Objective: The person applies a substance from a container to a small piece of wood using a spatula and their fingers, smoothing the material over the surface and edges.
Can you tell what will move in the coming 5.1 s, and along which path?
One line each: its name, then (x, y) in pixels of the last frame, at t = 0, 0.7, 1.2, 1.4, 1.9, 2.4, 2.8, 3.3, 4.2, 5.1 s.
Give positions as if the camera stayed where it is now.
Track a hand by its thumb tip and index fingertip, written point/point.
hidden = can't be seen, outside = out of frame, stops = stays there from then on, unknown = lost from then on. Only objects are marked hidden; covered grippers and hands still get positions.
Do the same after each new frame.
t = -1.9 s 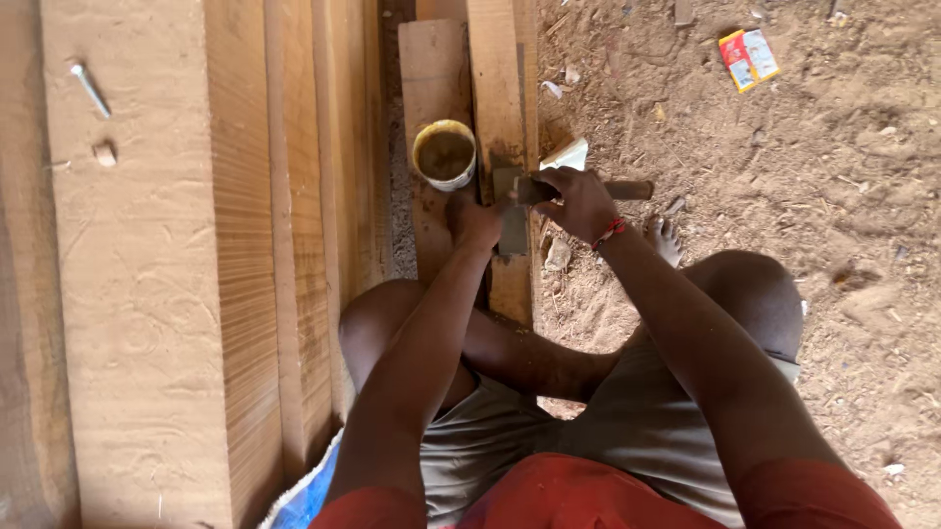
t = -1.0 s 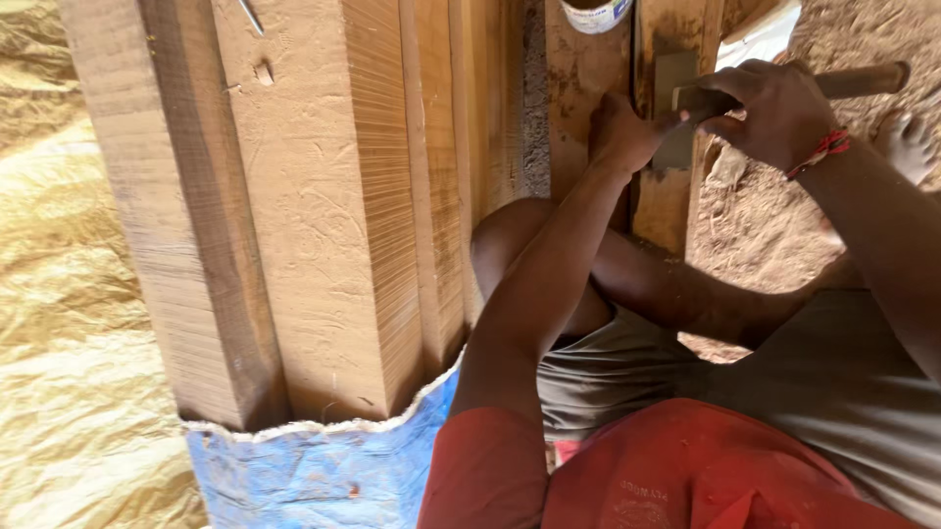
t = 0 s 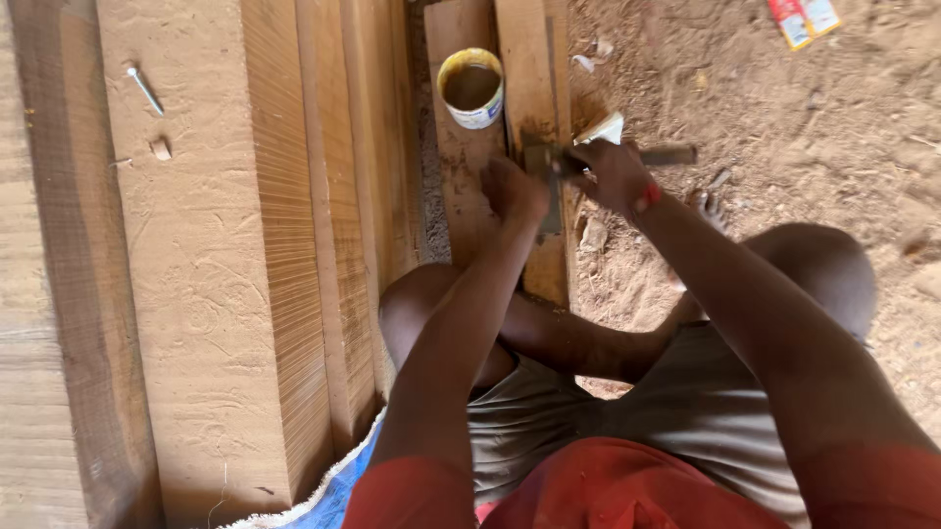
wooden-handled chisel: (617, 159) (618, 176) (618, 168) (614, 179) (610, 172) (611, 172) (617, 186) (609, 194) (621, 198) (615, 175)
left hand: (554, 167)/(501, 165) (553, 181)/(505, 178) (549, 176)/(508, 170) (549, 193)/(507, 186) (545, 184)/(500, 182) (549, 186)/(506, 190) (551, 205)/(509, 201) (548, 205)/(516, 207) (552, 199)/(504, 186) (552, 181)/(499, 184)
right hand: (566, 183)/(564, 155) (568, 196)/(560, 173) (565, 193)/(560, 165) (565, 204)/(557, 176) (560, 198)/(555, 171) (565, 197)/(560, 175) (571, 206)/(558, 186) (564, 217)/(550, 192) (573, 213)/(563, 185) (566, 192)/(556, 175)

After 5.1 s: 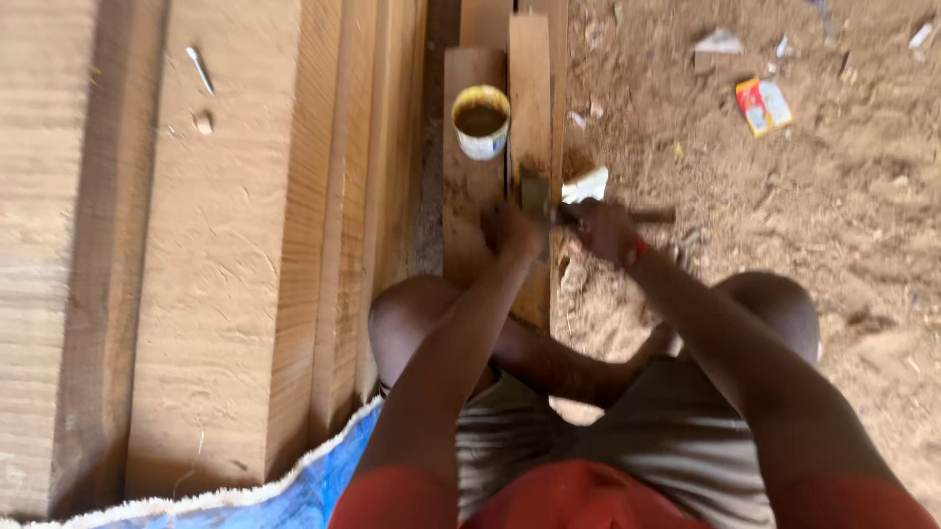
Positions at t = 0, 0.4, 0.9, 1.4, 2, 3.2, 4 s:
wooden-handled chisel: (607, 215) (597, 190) (594, 187) (601, 189) (601, 213) (600, 212) (576, 232)
left hand: (551, 212)/(500, 210) (545, 188)/(497, 193) (534, 181)/(508, 189) (538, 179)/(502, 179) (542, 211)/(503, 206) (524, 210)/(505, 207) (516, 219)/(493, 214)
right hand: (561, 226)/(554, 209) (560, 203)/(555, 176) (557, 199)/(552, 175) (562, 202)/(556, 181) (555, 224)/(545, 212) (556, 224)/(551, 198) (540, 243)/(533, 214)

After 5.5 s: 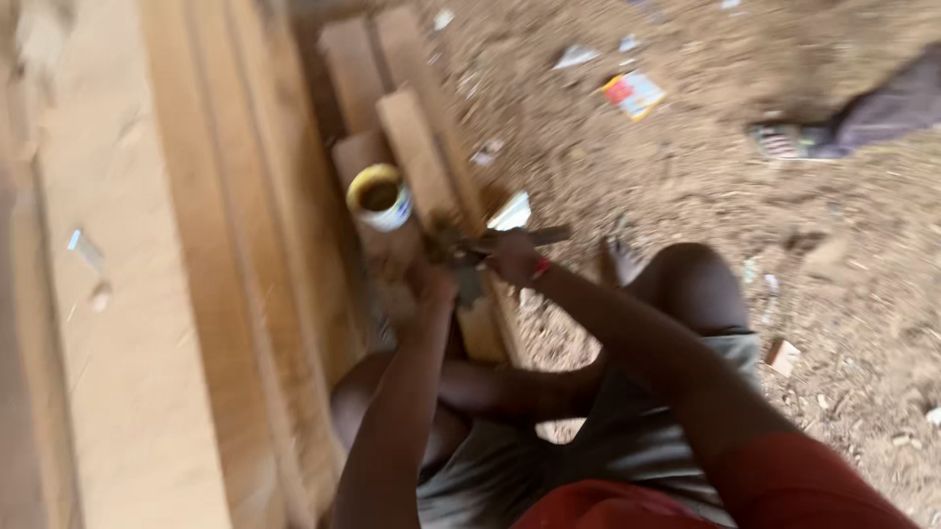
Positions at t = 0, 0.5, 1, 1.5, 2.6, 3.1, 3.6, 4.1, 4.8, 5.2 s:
wooden-handled chisel: (510, 244) (510, 221) (508, 226) (520, 223) (521, 225) (526, 227) (515, 224) (506, 217) (528, 238) (511, 211)
left hand: (450, 246)/(431, 243) (451, 233)/(433, 235) (452, 227)/(430, 239) (462, 227)/(440, 238) (463, 224)/(446, 219) (476, 233)/(455, 238) (461, 236)/(450, 247) (455, 231)/(441, 248) (482, 236)/(454, 242) (461, 220)/(435, 229)
right hand: (483, 261)/(459, 239) (478, 247)/(464, 227) (481, 243)/(456, 214) (566, 412)/(557, 399) (509, 256)/(509, 223) (494, 246)/(492, 221) (482, 247)/(470, 222) (474, 241)/(464, 220) (497, 256)/(482, 237) (483, 230)/(471, 216)

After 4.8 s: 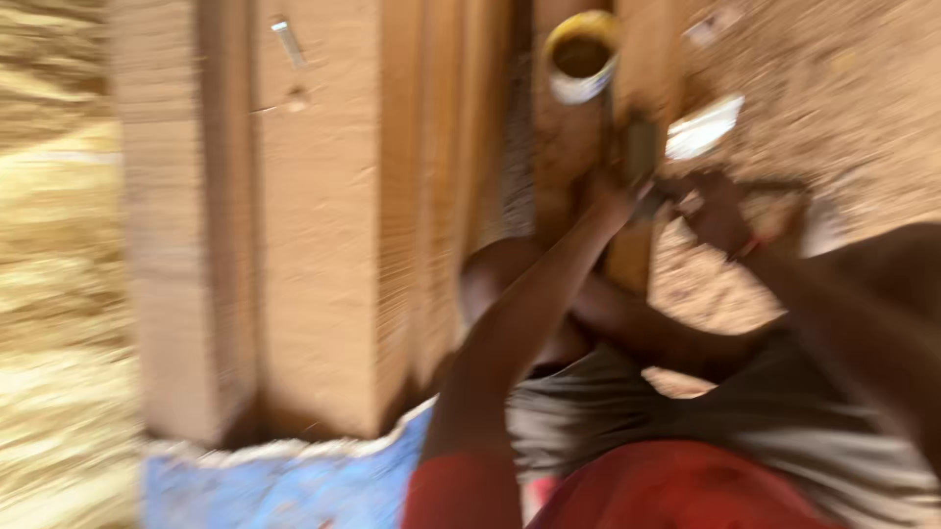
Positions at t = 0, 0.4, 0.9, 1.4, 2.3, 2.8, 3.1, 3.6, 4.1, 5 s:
wooden-handled chisel: (720, 188) (715, 146) (709, 148) (710, 149) (708, 142) (700, 157) (696, 171) (697, 159) (707, 139) (714, 154)
left hand: (660, 166)/(617, 161) (641, 138)/(602, 138) (635, 145)/(603, 139) (633, 147)/(606, 145) (624, 144)/(593, 135) (624, 151)/(602, 157) (620, 162)/(591, 166) (633, 149)/(601, 161) (626, 130)/(598, 135) (628, 155)/(608, 160)
right hand: (670, 198)/(663, 168) (666, 159)/(660, 136) (655, 156)/(647, 138) (653, 161)/(643, 133) (654, 155)/(642, 127) (648, 172)/(638, 140) (642, 179)/(631, 154) (648, 169)/(636, 142) (657, 142)/(643, 113) (657, 166)/(643, 147)

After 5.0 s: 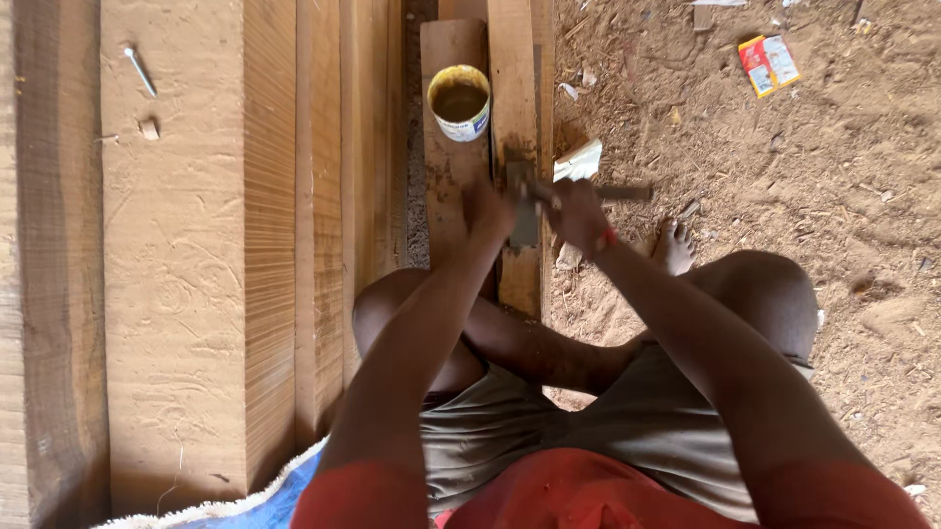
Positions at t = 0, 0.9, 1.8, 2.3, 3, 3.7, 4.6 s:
wooden-handled chisel: (582, 191) (588, 205) (597, 214) (591, 212) (585, 172) (592, 214) (591, 227)
left hand: (514, 192)/(497, 196) (527, 200)/(497, 202) (537, 215)/(491, 207) (532, 207)/(491, 206) (532, 175)/(488, 174) (533, 216)/(488, 210) (530, 220)/(486, 212)
right hand: (538, 201)/(525, 184) (543, 215)/(529, 199) (552, 226)/(537, 206) (551, 220)/(535, 203) (550, 186)/(541, 171) (545, 227)/(531, 208) (549, 232)/(533, 213)

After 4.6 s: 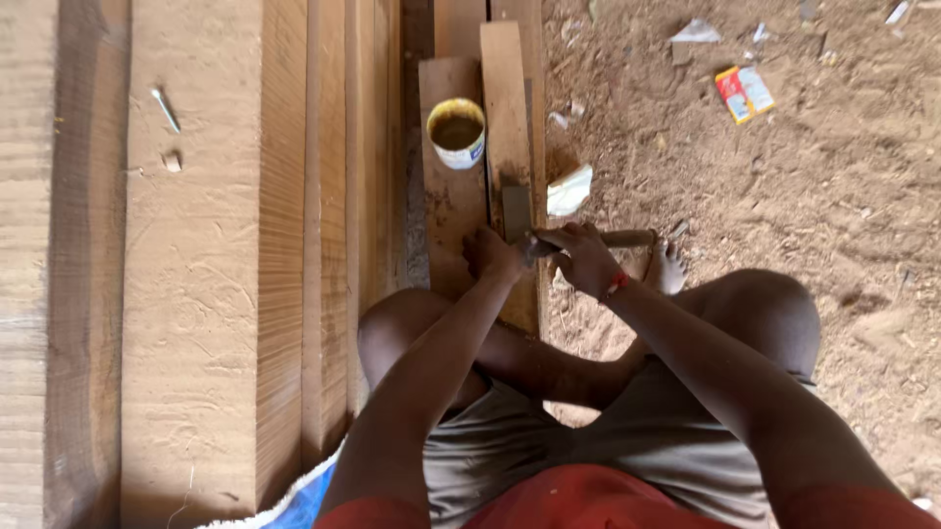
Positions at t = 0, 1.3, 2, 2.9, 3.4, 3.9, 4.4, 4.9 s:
wooden-handled chisel: (591, 241) (580, 193) (589, 240) (595, 246) (593, 245) (597, 249) (586, 241) (590, 241)
left hand: (531, 237)/(487, 230) (527, 197)/(484, 192) (526, 240)/(489, 227) (536, 247)/(492, 236) (539, 242)/(489, 234) (538, 237)/(488, 231) stops
right hand: (550, 247)/(534, 229) (540, 207)/(526, 193) (546, 249)/(527, 232) (550, 250)/(535, 231) (558, 257)/(541, 235) (550, 251)/(535, 233) (549, 249)/(533, 237) (552, 258)/(537, 238)

